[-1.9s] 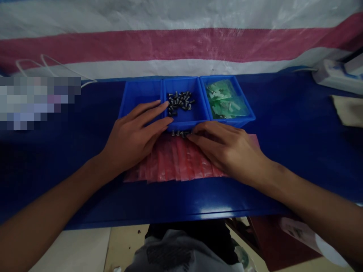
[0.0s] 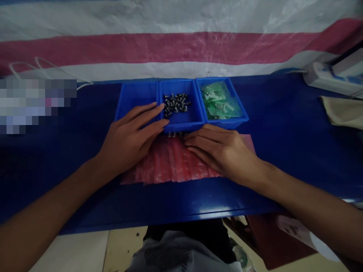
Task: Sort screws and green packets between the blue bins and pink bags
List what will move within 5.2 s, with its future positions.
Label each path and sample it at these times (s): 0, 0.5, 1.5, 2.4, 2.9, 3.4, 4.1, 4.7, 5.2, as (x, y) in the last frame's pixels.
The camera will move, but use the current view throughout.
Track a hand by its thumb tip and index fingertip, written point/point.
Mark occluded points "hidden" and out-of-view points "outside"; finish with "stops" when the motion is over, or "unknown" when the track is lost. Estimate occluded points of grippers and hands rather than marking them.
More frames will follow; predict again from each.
small black screw: (185, 136) (195, 146) (183, 122) hidden hidden hidden hidden hidden hidden
small black screw: hidden hidden (183, 136) (189, 152) (184, 134) (180, 121) stops
small black screw: hidden hidden (175, 135) (175, 135) (175, 135) (176, 138) (182, 141) (198, 137) (186, 117)
right hand: (189, 147)/(185, 151) (190, 149)/(188, 147) (193, 149)/(181, 141) (187, 152)/(186, 155) (202, 127)/(188, 120) (181, 156)/(173, 141) (191, 145)/(179, 150) (194, 131)/(190, 139) (187, 154)/(175, 154)

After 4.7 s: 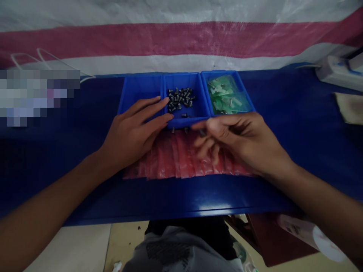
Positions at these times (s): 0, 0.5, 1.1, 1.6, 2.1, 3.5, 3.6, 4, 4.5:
small black screw: (202, 132) (191, 111) (191, 111) hidden hidden hidden hidden hidden hidden
small black screw: (186, 130) (182, 135) (186, 138) (186, 142) (195, 140) hidden hidden hidden hidden
small black screw: (173, 130) (173, 130) (173, 130) (173, 130) (173, 130) (170, 132) (169, 132) (168, 133) (167, 137)
left hand: (163, 124)/(173, 118) (162, 124)/(173, 118) (161, 125)/(173, 119) (162, 124)/(173, 118) (163, 123)/(172, 118) (161, 123)/(173, 118) (161, 122)/(173, 118) (162, 123)/(173, 118) (159, 122)/(175, 109)
right hand: (201, 124)/(195, 134) (191, 149)/(178, 149) (192, 143)/(187, 149) (193, 147)/(185, 154) (198, 139)/(189, 141) (174, 158)/(168, 139) (174, 157)/(168, 141) (171, 160)/(166, 138) (172, 144)/(165, 147)

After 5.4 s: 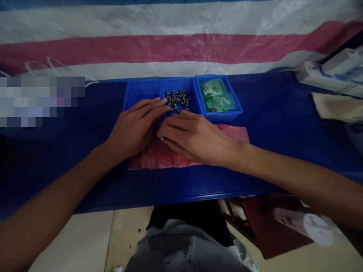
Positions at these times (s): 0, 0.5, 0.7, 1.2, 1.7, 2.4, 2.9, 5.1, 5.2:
pink zip bag with parts: (234, 136) (226, 137) (224, 138) (220, 139) (196, 142) (214, 93) (187, 105) (169, 107) (166, 110)
small black screw: (163, 139) (185, 126) (183, 107) hidden hidden hidden hidden hidden hidden
left hand: (159, 122)/(171, 109) (163, 122)/(169, 115) (161, 122)/(170, 115) (196, 162)/(203, 138) (194, 158)/(185, 90) (167, 122)/(171, 117) (144, 93)/(174, 87) (159, 96)/(150, 99) (163, 103)/(155, 108)
right hand: (162, 137)/(158, 141) (180, 129)/(176, 128) (188, 97)/(178, 101) (218, 147)/(226, 149) (210, 142)/(211, 135) (216, 89)/(225, 88) (216, 113)/(217, 105) (223, 106)/(200, 135) (196, 128)/(184, 127)

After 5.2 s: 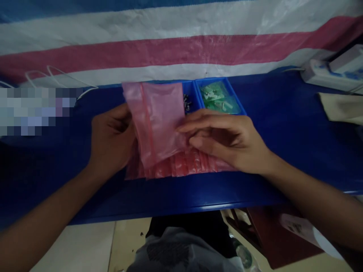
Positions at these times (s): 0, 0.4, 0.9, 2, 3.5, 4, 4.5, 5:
pink zip bag with parts: (159, 122) (141, 99) (145, 108) hidden hidden hidden (132, 103) hidden
pink zip bag with parts: (222, 164) (222, 164) (222, 164) (190, 110) hidden (176, 111) (166, 119) (143, 104)
left hand: (158, 112)/(151, 116) (140, 104)/(121, 74) (149, 123)/(152, 115) (170, 138)/(170, 123) unknown
right hand: (192, 139)/(179, 139) (193, 129)/(178, 121) (200, 127)/(196, 135) (213, 117)/(222, 134) unknown

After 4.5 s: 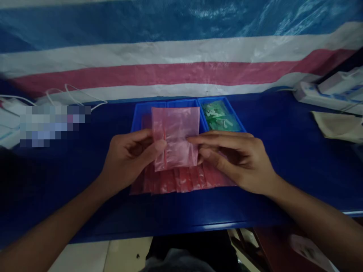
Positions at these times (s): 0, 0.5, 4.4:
pink zip bag with parts: (176, 138) (153, 121) (146, 121)
pink zip bag with parts: (217, 177) (217, 177) (174, 144)
left hand: (170, 138)/(163, 151) (156, 131)/(156, 116) (170, 143)/(161, 151)
right hand: (198, 152)/(183, 146) (208, 146)/(200, 149) (198, 160)/(185, 158)

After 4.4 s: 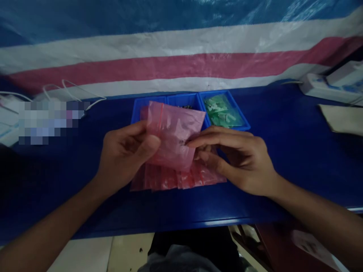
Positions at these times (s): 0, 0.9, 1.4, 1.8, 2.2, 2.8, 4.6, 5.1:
pink zip bag with parts: (174, 138) (150, 115) (152, 111) (152, 111) hidden hidden hidden hidden
pink zip bag with parts: (207, 174) (196, 159) (205, 156) (222, 134) (163, 117) (155, 113) (191, 106) (190, 113)
stack of pink zip bags: (167, 178) (167, 178) (167, 178) (167, 178) (167, 178) (181, 170) (188, 173) (188, 173)
left hand: (170, 137)/(160, 146) (161, 137)/(161, 119) (166, 143)/(173, 119) (191, 189)/(190, 117) (126, 108)/(130, 116) (126, 101)/(119, 104) unknown
right hand: (199, 154)/(186, 153) (186, 173)/(202, 169) (213, 161)/(229, 175) (217, 158)/(226, 169) (200, 159)/(189, 167) (174, 209)/(153, 178) (221, 142)/(230, 114) (219, 138)/(217, 129)

